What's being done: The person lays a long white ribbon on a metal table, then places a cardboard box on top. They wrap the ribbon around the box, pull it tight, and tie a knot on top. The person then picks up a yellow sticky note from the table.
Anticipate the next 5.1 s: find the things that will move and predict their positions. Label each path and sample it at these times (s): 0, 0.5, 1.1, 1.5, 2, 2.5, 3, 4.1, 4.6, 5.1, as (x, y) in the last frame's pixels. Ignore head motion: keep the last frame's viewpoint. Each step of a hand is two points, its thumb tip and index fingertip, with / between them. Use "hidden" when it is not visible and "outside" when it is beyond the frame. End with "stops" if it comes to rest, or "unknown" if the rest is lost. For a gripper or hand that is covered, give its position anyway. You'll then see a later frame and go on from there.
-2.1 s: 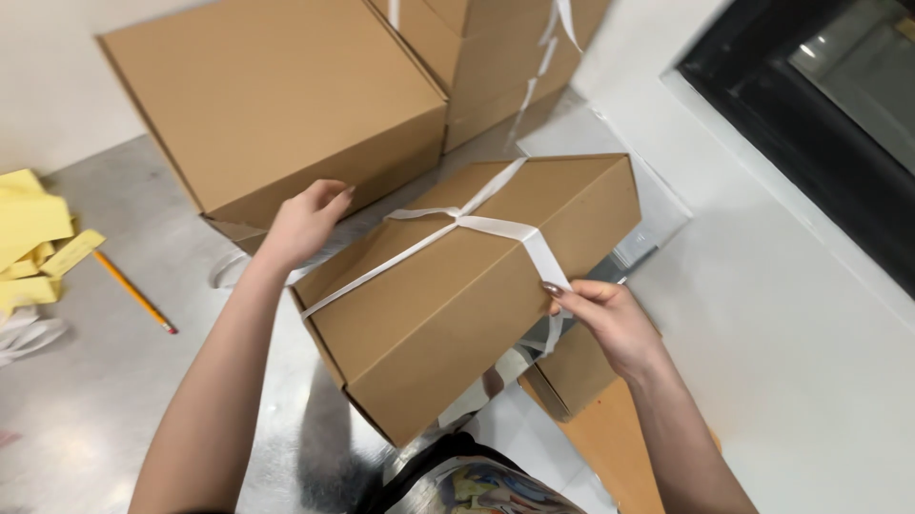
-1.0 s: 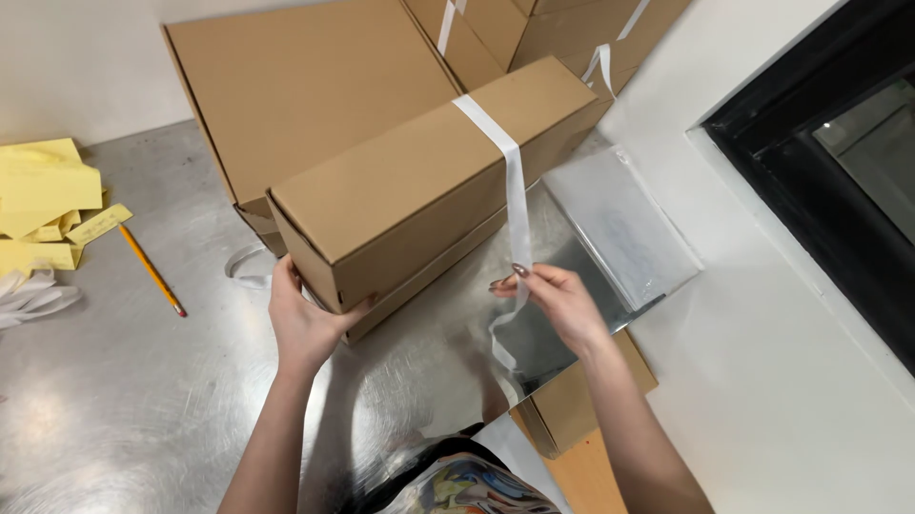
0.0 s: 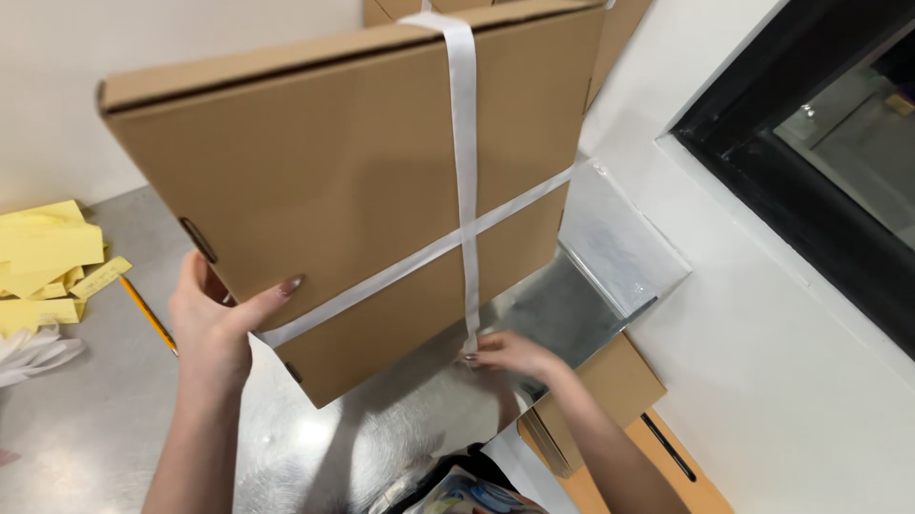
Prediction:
flat brown cardboard box: (386, 193) (368, 137) (354, 161) (341, 232) (391, 324) (401, 340) (409, 335) stops
long white ribbon: (467, 231) (490, 175) (478, 177) (431, 238) (459, 321) (445, 325) (438, 322) (435, 312) stops
left hand: (308, 289)/(247, 244) (205, 253)/(188, 185) (195, 273)/(175, 206) (214, 340)/(200, 298) (311, 376)/(294, 368) (325, 354)/(309, 366) (335, 347)/(303, 373) (366, 342)/(335, 329) (405, 341)/(389, 335) (435, 330)/(433, 346)
right hand: (464, 357)/(462, 353) (497, 293)/(484, 289) (492, 294)/(492, 306) (541, 367)/(541, 383) (587, 372)/(587, 392) (545, 328)/(547, 341) (521, 314)/(510, 326) (472, 282)/(472, 269) (462, 372)/(470, 362) (451, 355)/(449, 352)

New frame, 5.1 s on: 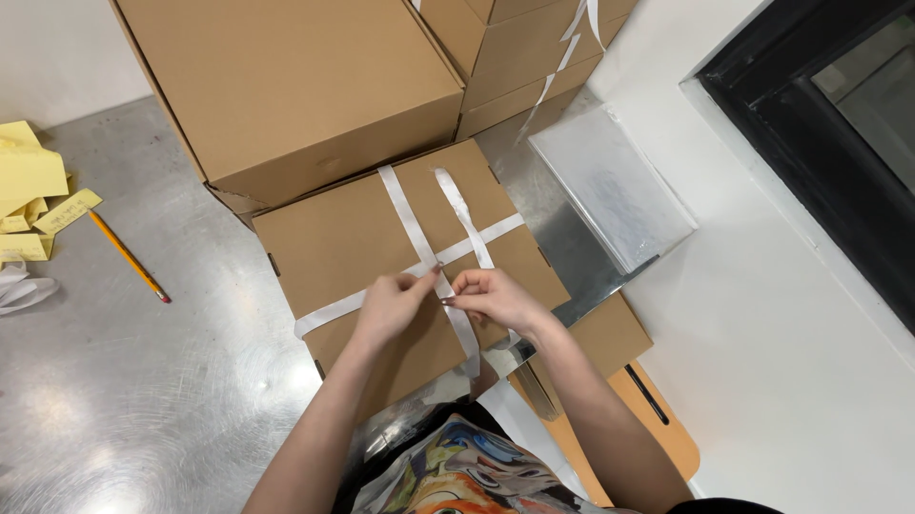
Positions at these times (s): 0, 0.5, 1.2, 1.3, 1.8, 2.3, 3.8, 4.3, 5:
left hand: (436, 279)/(432, 296) (414, 233)/(417, 237) (404, 290)/(381, 276) (404, 293)/(384, 283) (407, 294)/(399, 284) (401, 284)/(398, 266) (496, 377)/(495, 390) (450, 346)/(451, 347) (453, 289)/(441, 255)
right hand: (452, 306)/(450, 302) (439, 326)/(437, 329) (419, 191)/(413, 207) (423, 171)/(413, 179) (416, 240)/(420, 248) (413, 268)/(436, 276) (455, 325)/(456, 329) (464, 347)/(474, 362) (474, 369)/(478, 383)

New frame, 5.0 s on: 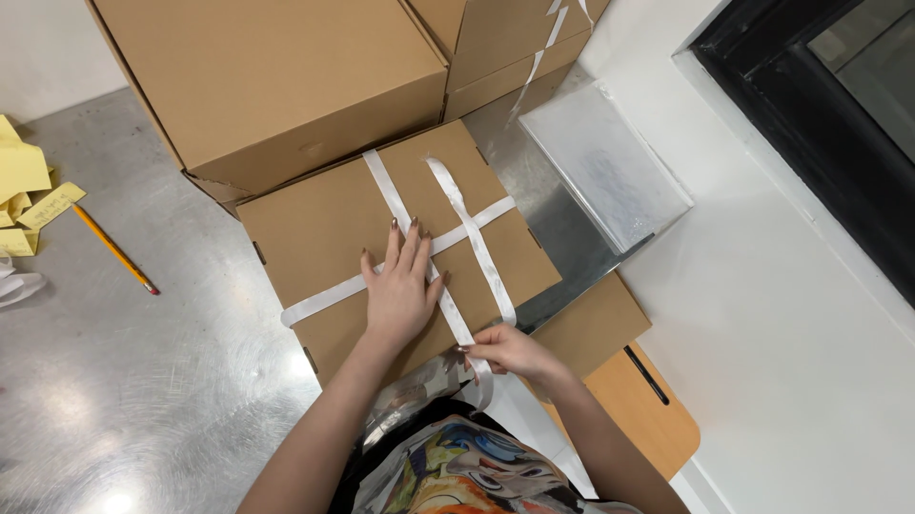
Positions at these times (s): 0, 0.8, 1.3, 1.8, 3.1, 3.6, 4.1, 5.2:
long white ribbon: (427, 254) (433, 247) (428, 243) (432, 242) (426, 235) (425, 227) (425, 243) (419, 249)
left hand: (439, 273)/(426, 239) (436, 257)/(418, 239) (437, 247)/(430, 247) (439, 243)/(436, 256) (427, 217)/(428, 243) (430, 212)/(425, 225) (420, 173)/(421, 176) (406, 226)/(399, 195)
right hand: (462, 352)/(467, 366) (458, 219)/(467, 215) (463, 212)/(463, 207) (495, 297)/(488, 273) (447, 246)/(447, 235) (446, 244)/(443, 230) (447, 200)/(447, 181) (408, 178)/(406, 179)

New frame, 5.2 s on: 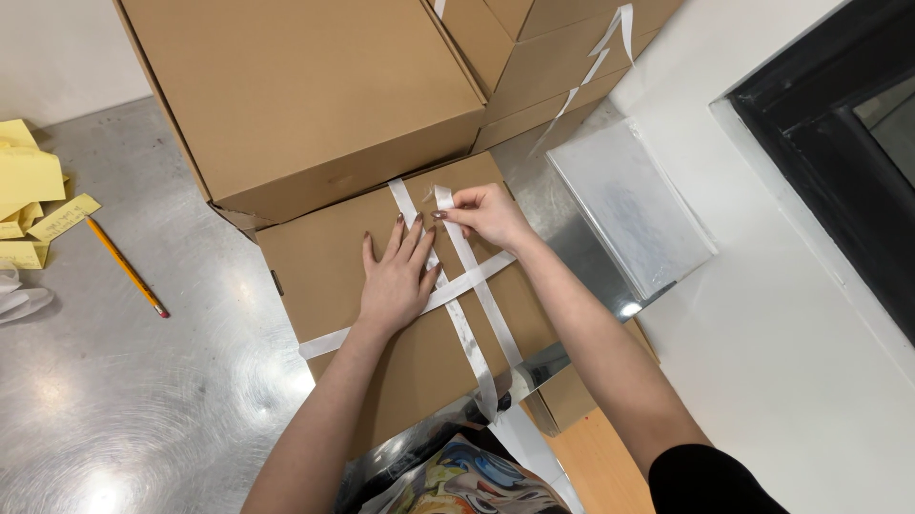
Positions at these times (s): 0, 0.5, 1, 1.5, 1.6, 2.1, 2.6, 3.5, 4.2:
long white ribbon: (450, 290) (447, 288) (445, 286) (446, 283) (449, 282) (451, 284) (460, 275) (460, 261) (451, 260)
left hand: (438, 264)/(433, 231) (436, 261)/(429, 228) (435, 258)/(429, 223) (426, 289)/(430, 246) (430, 327)/(456, 283) (469, 337)/(468, 337) (455, 291)/(448, 293) (458, 249)/(464, 250) (408, 235)/(424, 217)
right hand: (445, 215)/(443, 217) (430, 190)/(431, 192) (421, 156)/(426, 162) (419, 145)/(421, 152) (420, 150)/(422, 157) (437, 160)/(439, 167) (445, 192)/(447, 196) (478, 252)/(473, 240) (471, 260)/(473, 272)

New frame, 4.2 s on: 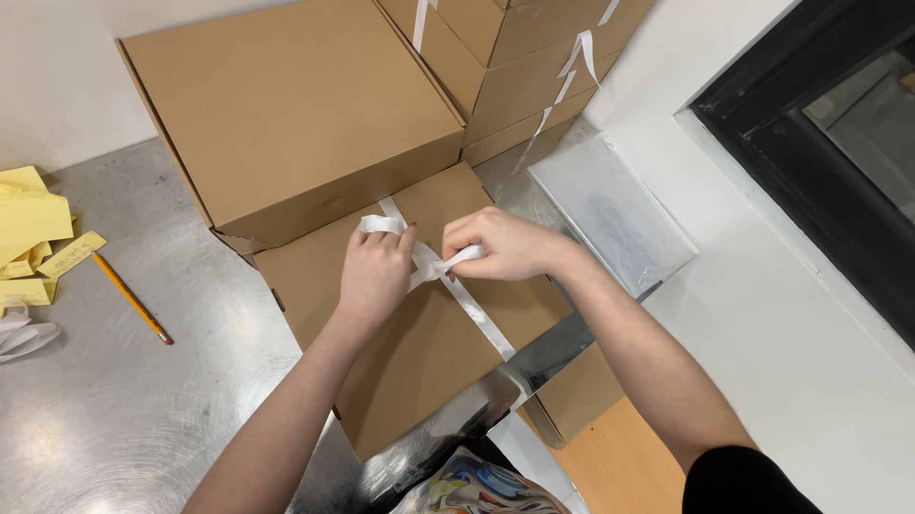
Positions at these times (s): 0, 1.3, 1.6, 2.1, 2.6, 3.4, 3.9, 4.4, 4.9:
left hand: (397, 249)/(411, 232) (415, 265)/(409, 266) (415, 260)/(414, 256) (418, 256)/(419, 253) (419, 254)/(422, 250) (416, 256)/(419, 258) (420, 258)/(422, 258) (370, 277)/(370, 280) (358, 294)/(359, 297)
right hand: (454, 264)/(457, 275) (424, 234)/(428, 248) (429, 244)/(430, 252) (425, 251)/(431, 261) (431, 259)/(432, 266) (443, 267)/(443, 254) (452, 274)/(451, 280) (514, 257)/(519, 264) (514, 265)/(521, 270)

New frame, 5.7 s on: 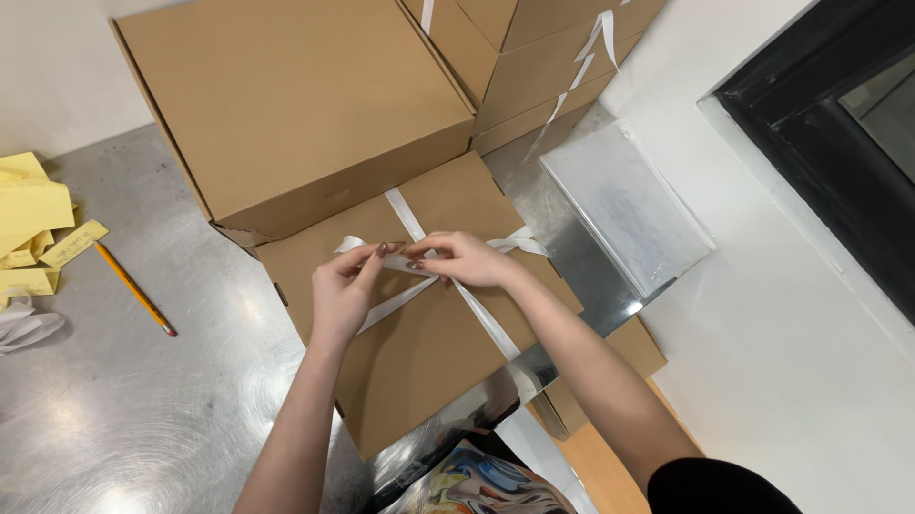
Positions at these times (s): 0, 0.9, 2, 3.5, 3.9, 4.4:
left hand: (385, 250)/(395, 242) (405, 271)/(419, 224) (443, 248)/(442, 279) (432, 235)/(455, 241) (433, 235)/(458, 239) (426, 240)/(451, 252)
right hand: (416, 268)/(405, 258) (423, 266)/(425, 268) (484, 270)/(475, 250) (462, 257)/(455, 267) (446, 263)/(446, 273) (457, 254)/(453, 265)

